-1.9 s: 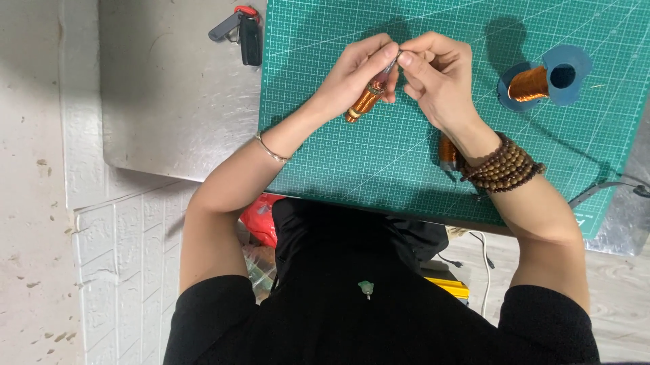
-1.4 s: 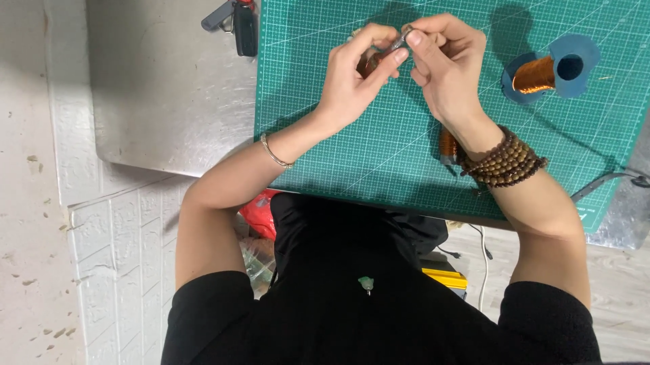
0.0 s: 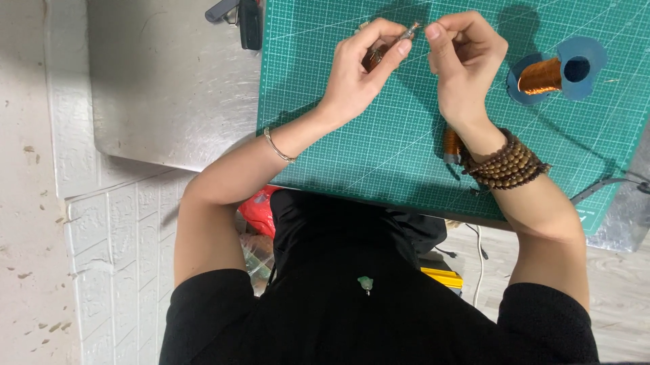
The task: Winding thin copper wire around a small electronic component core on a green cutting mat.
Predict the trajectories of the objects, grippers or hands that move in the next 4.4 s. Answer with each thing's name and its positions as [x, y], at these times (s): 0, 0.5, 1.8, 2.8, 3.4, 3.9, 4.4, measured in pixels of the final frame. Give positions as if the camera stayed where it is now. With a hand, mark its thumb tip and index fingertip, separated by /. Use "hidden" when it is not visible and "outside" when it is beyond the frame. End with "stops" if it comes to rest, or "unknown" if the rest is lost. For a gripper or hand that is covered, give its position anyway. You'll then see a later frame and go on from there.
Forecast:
left hand: [409, 47]/[410, 46] [404, 44]/[409, 43] [411, 44]/[409, 44] [400, 37]/[412, 38] [407, 39]/[402, 32] stops
right hand: [432, 26]/[432, 37] [428, 29]/[425, 40] [422, 31]/[421, 37] [418, 29]/[420, 38] [417, 33]/[414, 38] [419, 29]/[415, 19] [419, 31]/[416, 7]

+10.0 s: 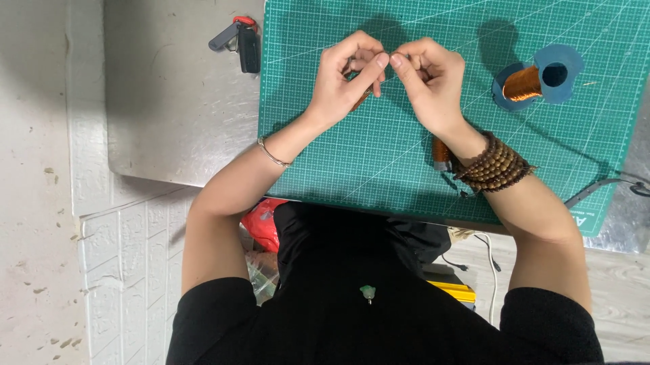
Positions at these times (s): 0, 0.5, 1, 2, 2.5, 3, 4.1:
copper-wound coil component with metal tip: [366, 85] [364, 86] [365, 85] [366, 74] [365, 70] stops
left hand: [387, 59]/[384, 64] [389, 61]/[384, 61] [389, 60]/[385, 58] [389, 57]/[389, 57] [393, 63]/[393, 53] stops

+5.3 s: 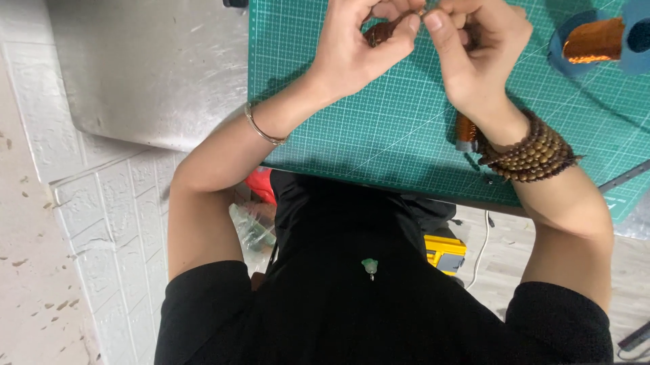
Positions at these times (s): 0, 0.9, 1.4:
right hand: [438, 18]/[441, 33] [441, 16]/[463, 34] unknown

